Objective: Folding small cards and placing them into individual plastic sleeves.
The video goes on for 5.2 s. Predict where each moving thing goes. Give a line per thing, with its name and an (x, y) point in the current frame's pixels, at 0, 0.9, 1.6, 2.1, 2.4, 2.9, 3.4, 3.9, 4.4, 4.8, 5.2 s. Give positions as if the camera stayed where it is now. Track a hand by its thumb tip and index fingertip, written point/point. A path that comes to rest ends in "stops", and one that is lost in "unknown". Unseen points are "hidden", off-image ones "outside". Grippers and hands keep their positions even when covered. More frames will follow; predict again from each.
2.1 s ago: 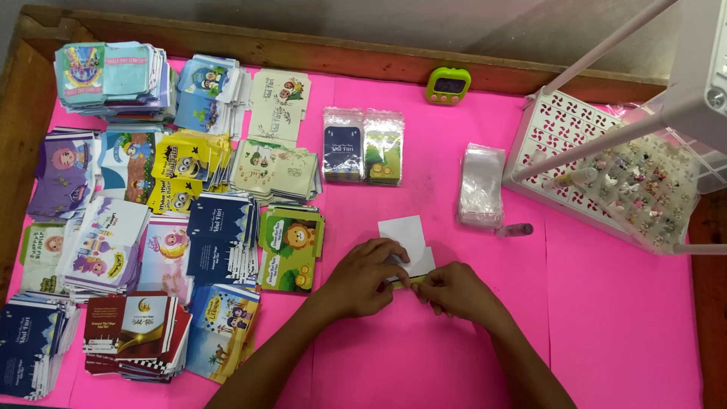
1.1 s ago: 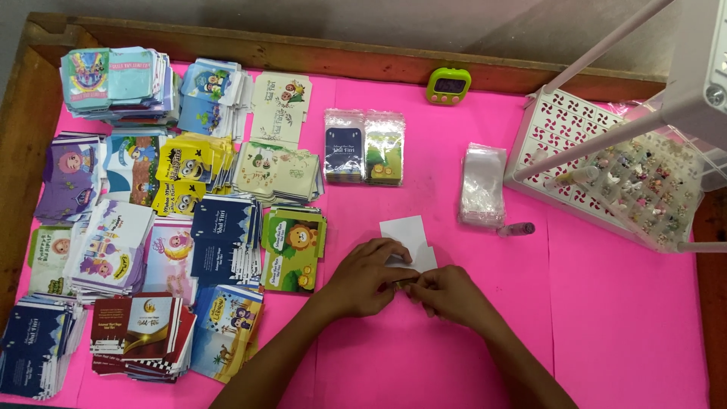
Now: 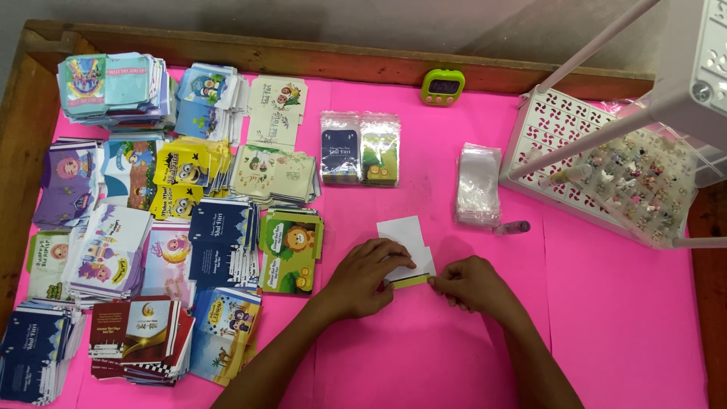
green lion card with white back: (406, 250) (403, 272) (400, 275) stops
left hand: (388, 288)/(410, 267) (408, 270)/(410, 248) (401, 264)/(410, 252) (400, 265)/(411, 249) (400, 267)/(410, 251) (398, 266)/(410, 253) (397, 269)/(406, 252) (398, 274)/(408, 255) (397, 274)/(407, 254) (401, 279)/(409, 257) (405, 275)/(407, 259)
right hand: (432, 283)/(442, 297) (425, 263)/(425, 240) (434, 260)/(428, 247) (446, 267)/(426, 246) (444, 268)/(426, 249) (443, 267)/(420, 246) (444, 262)/(426, 247) (439, 260)/(435, 250) (446, 258)/(429, 248) (419, 245)/(434, 260) (410, 249)/(424, 264)

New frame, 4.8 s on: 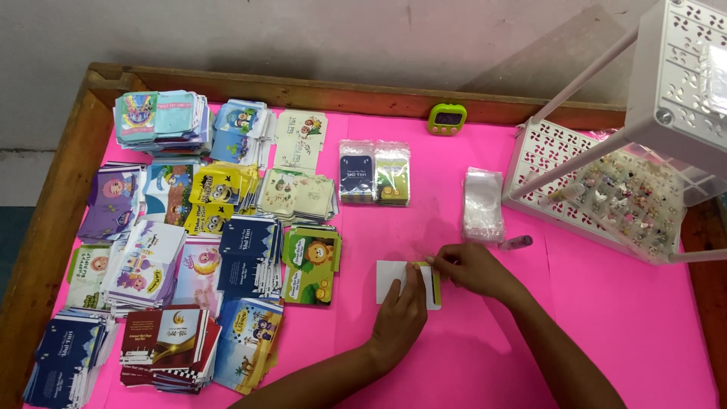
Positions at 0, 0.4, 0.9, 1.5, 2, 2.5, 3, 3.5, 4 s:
green lion card with white back: (408, 285) (407, 284) (408, 284) (408, 284) (405, 285) (432, 229) (438, 250) stops
left hand: (412, 292)/(420, 271) (416, 288)/(418, 273) (411, 295)/(418, 269) (411, 293)/(419, 267) (407, 296)/(415, 270) (451, 312)/(436, 313) (425, 279)/(419, 283) (431, 281)/(425, 288) (423, 281)/(424, 283)
right hand: (430, 258)/(443, 273) (421, 262)/(434, 276) (438, 262)/(454, 278) (438, 264)/(451, 280) (429, 274)/(436, 273) (441, 264)/(440, 252) (431, 281)/(431, 281) (435, 276)/(431, 275) (472, 269)/(459, 258)

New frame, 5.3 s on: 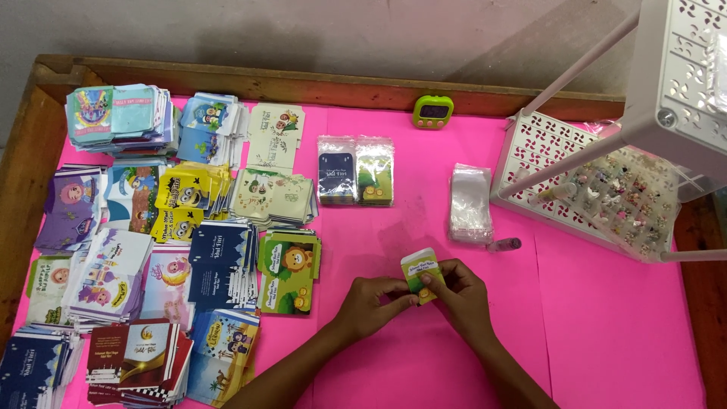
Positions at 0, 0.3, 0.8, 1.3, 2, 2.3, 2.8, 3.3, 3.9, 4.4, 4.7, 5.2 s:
green lion card with white back: (423, 276) (414, 268) (417, 266) (417, 267) (413, 262) (414, 263) (414, 264) (414, 266) (418, 271) (421, 276) stops
left hand: (415, 300)/(418, 291) (405, 285)/(410, 276) (399, 278)/(402, 267) (400, 278)/(403, 269) (397, 276)/(400, 263) (399, 277)/(401, 268) (399, 276)/(401, 267) (399, 278)/(400, 267) (401, 280)/(405, 273) (403, 285)/(405, 280) (403, 285)/(405, 281) (405, 287)/(404, 286)
right hand: (425, 279)/(429, 277) (426, 285)/(423, 269) (423, 286)/(424, 277) (422, 287)/(425, 279) (426, 285)/(424, 274) (427, 287)/(424, 276) (426, 286)/(425, 276) (427, 290)/(424, 276) (428, 282)/(425, 274) (432, 274)/(429, 272) (433, 274)/(428, 266) (441, 269)/(436, 269)

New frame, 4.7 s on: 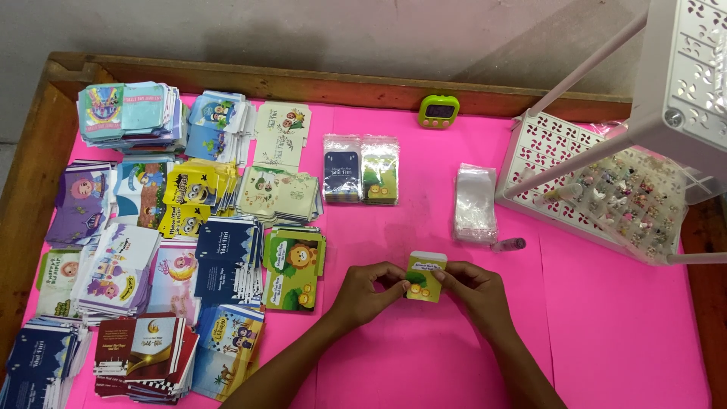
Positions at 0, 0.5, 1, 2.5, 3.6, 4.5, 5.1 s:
green lion card with white back: (425, 277) (427, 279) (424, 272) (403, 282) (406, 309) (435, 292) (414, 281)
left hand: (408, 285)/(410, 281) (410, 286)/(409, 286) (410, 288)/(407, 286) (386, 260)/(387, 263) (403, 290)/(402, 291) (417, 291)/(403, 282) (400, 273)/(401, 262)
right hand: (438, 274)/(432, 266) (446, 269)/(440, 269) (440, 268)/(430, 268) (419, 284)/(420, 279) (412, 292)/(409, 292) (449, 269)/(447, 275) (431, 278)/(428, 270)

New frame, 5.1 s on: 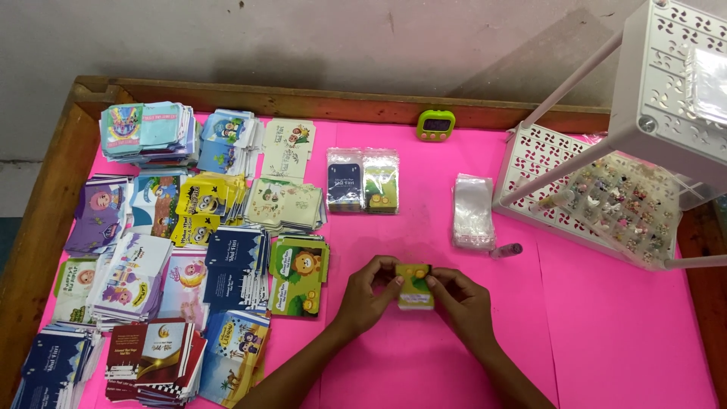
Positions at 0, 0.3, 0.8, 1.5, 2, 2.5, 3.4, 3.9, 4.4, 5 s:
green lion card with white back: (415, 286) (415, 287) (417, 277) (418, 270) (416, 269) (421, 272) (419, 274) (417, 274) (414, 276) (414, 279)
clear plastic sleeve: hidden hidden hidden hidden hidden (475, 214) (462, 226) (436, 241) (374, 247) (376, 255)
left hand: (401, 278)/(401, 268) (398, 275)/(397, 274) (400, 275)/(395, 273) (412, 290)/(399, 283) (405, 292)/(394, 270) (403, 282)/(399, 254) (398, 278)/(401, 264) (399, 279)/(402, 265) (386, 267)/(377, 248) (385, 263)/(377, 245)
right hand: (431, 283)/(428, 276) (429, 283)/(426, 274) (434, 278)/(429, 271) (421, 288)/(429, 262) (472, 262)/(477, 247) (458, 259)/(476, 231) (448, 265)/(464, 234) (450, 265)/(470, 232) (433, 282)/(430, 264) (417, 287)/(424, 264)

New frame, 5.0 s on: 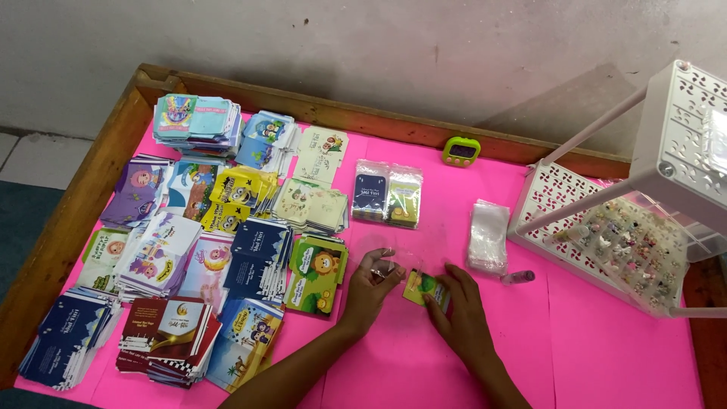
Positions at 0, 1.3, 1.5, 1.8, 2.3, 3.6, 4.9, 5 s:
green lion card with white back: (426, 291) (431, 294) (428, 295) (423, 281) (421, 283) (427, 279) (420, 272) (418, 270)
clear plastic sleeve: (394, 261) (400, 260) (400, 259) (409, 271) (419, 287) (425, 284) (422, 281) (420, 279)
left hand: (402, 270)/(395, 253) (413, 282)/(405, 267) (415, 286)/(409, 270) (407, 277)/(398, 261) (424, 300)/(414, 268) (416, 287)/(418, 277) (410, 279)/(409, 270) (408, 277)/(403, 265)
right hand: (428, 298)/(437, 278) (450, 297)/(448, 286) (447, 298)/(445, 286) (443, 296)/(445, 286) (438, 301)/(444, 293) (444, 299)/(450, 290) (442, 296)/(439, 291) (441, 296)/(443, 284)

